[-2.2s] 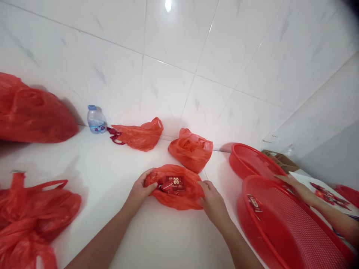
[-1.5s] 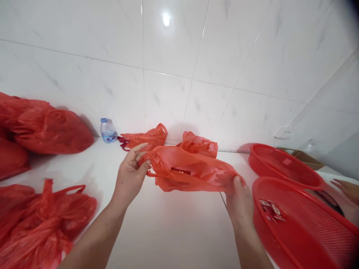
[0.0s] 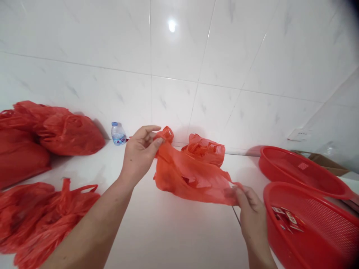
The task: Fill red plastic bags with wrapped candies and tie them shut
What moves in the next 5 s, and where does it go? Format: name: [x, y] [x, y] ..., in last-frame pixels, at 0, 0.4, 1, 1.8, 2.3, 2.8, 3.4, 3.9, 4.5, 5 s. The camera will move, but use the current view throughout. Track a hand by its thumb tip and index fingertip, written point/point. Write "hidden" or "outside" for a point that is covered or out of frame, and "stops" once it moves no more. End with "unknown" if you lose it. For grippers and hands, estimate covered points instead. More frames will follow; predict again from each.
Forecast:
red plastic bag with candies: [190, 177] [185, 187] [179, 190] [178, 195] [178, 196] [177, 204] [178, 206] [178, 209] [179, 208] [181, 191]
left hand: [162, 141]/[160, 132] [160, 163]/[153, 142] [166, 196]/[160, 179] [169, 175]/[172, 174] [169, 175]/[172, 173] unknown
right hand: [236, 189]/[230, 188] [244, 196]/[240, 192] unknown

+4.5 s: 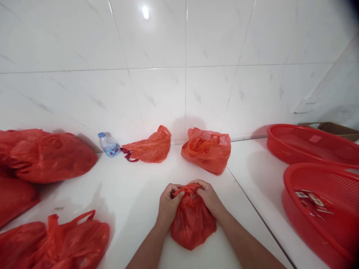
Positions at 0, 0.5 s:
red plastic bag with candies: [192, 220] [191, 199]
left hand: [184, 192]/[179, 195] [164, 195]/[162, 201]
right hand: [195, 189]/[190, 185] [206, 177]/[203, 177]

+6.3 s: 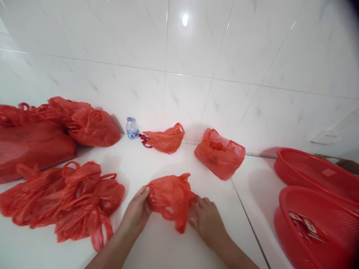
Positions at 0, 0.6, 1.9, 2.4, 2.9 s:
red plastic bag: [171, 197] [178, 200] [182, 200] [190, 195] [190, 195]
left hand: [155, 188]/[154, 189] [163, 188]/[162, 197] unknown
right hand: [188, 216]/[189, 208] [187, 216]/[181, 204] [192, 217]/[190, 201] [204, 176]/[203, 185] [199, 202]/[191, 190]

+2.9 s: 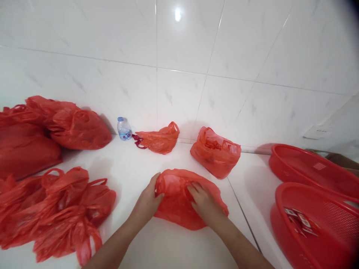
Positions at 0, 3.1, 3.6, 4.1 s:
red plastic bag: [186, 198] [192, 195] [193, 195] [196, 196]
handful of wrapped candies: [301, 223] hidden hidden [279, 188]
left hand: [160, 192]/[160, 174] [170, 184]/[170, 180] stops

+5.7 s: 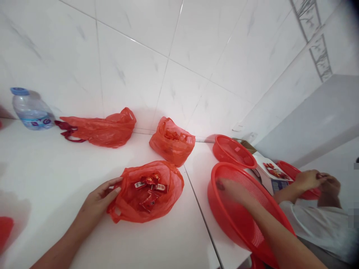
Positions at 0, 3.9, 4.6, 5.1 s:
red plastic bag: [148, 191] [147, 194] [136, 187] [127, 193]
handful of wrapped candies: [150, 190] [149, 192] [131, 184] hidden
left hand: [120, 187]/[122, 179] [124, 208]/[101, 192] [90, 183]/[91, 167] [41, 156]/[26, 134]

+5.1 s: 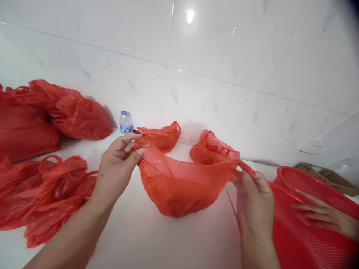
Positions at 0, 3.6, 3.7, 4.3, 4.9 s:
red plastic bag: [182, 185] [175, 203] [175, 204] [176, 205] [177, 202]
left hand: [144, 148]/[140, 135] [174, 171]/[176, 166] [173, 171]/[176, 166] [176, 175]/[174, 171] [172, 175]/[167, 177]
right hand: [247, 174]/[247, 174] [189, 172]/[179, 175] [190, 171]/[179, 177] [184, 181]/[181, 177] [191, 173]/[191, 172]

